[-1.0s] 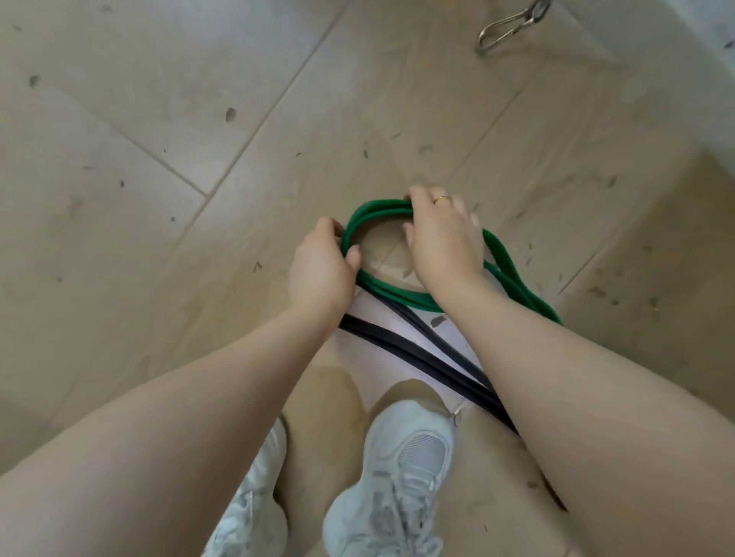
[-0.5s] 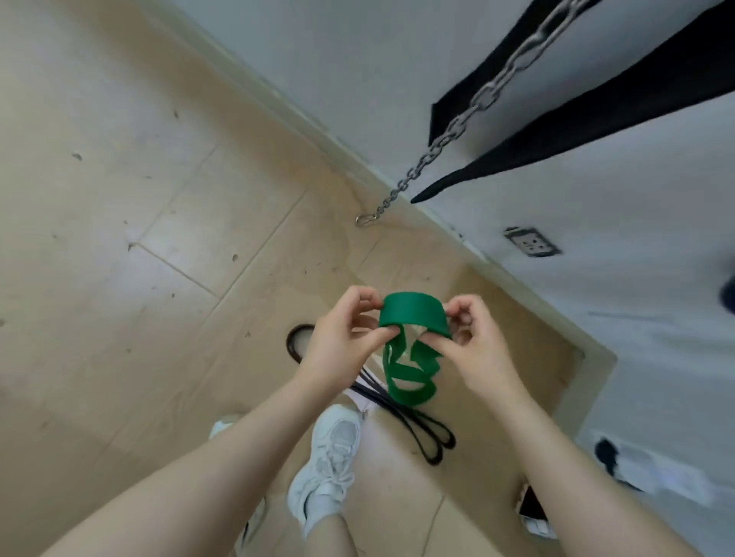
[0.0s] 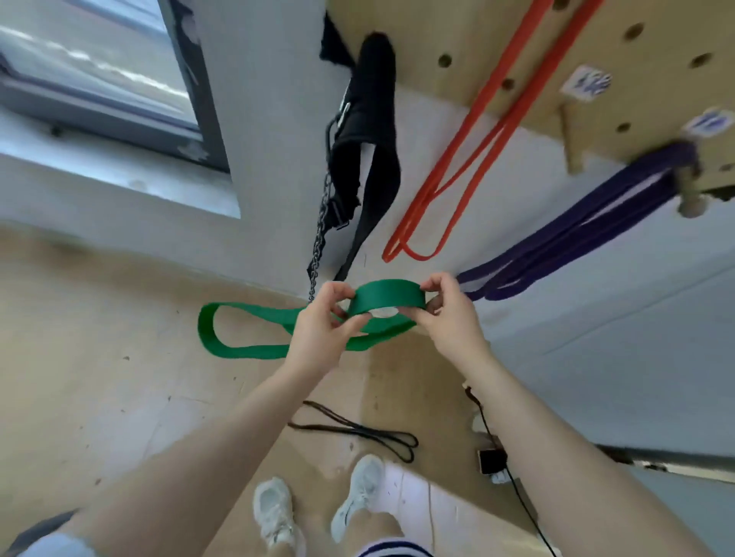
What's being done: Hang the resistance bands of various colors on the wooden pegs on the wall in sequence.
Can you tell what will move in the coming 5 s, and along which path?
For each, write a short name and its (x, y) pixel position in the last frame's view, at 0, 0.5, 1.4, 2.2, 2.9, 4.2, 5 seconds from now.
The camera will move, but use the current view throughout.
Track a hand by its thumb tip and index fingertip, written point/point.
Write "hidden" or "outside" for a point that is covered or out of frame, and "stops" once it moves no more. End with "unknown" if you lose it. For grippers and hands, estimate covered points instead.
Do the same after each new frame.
green resistance band: (345, 316) (528, 304) (508, 198) (498, 208) stops
black resistance band: (356, 431) (356, 431) (356, 431) (356, 431) (356, 431) (275, 357) (487, 302)
left hand: (368, 313)/(354, 296) (537, 221)/(542, 201) (543, 121)/(542, 103) (359, 323)/(359, 308) (251, 429)/(254, 425) (326, 380)/(325, 354) (626, 221)/(646, 191)
right hand: (400, 304)/(418, 287) (551, 244)/(596, 233) (561, 146)/(564, 127) (421, 309)/(421, 296) (299, 413)/(299, 406) (333, 368)/(335, 352) (645, 210)/(670, 189)

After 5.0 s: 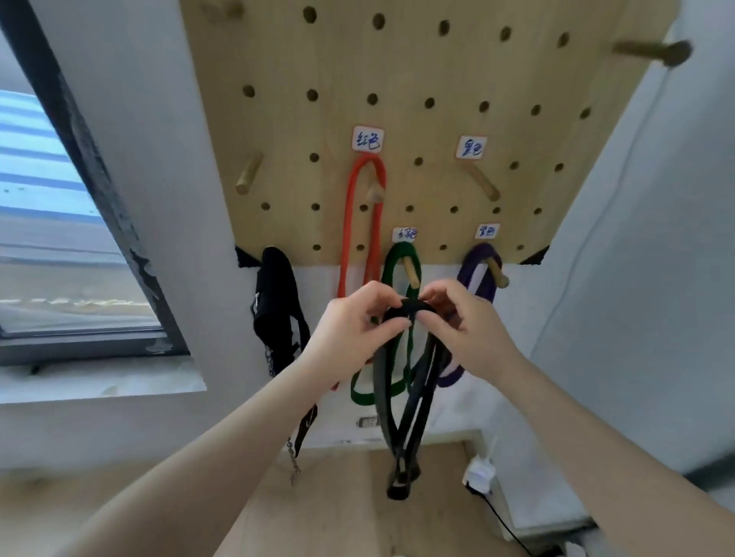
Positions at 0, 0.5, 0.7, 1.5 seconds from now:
black resistance band: (407, 390) (447, 282) (461, 275) (429, 260)
left hand: (405, 320)/(404, 303) (487, 160)/(489, 139) (475, 162)/(476, 152) (444, 224)/(431, 223)
right hand: (413, 310)/(416, 298) (493, 161)/(496, 153) (481, 157)/(485, 153) (452, 231)/(462, 233)

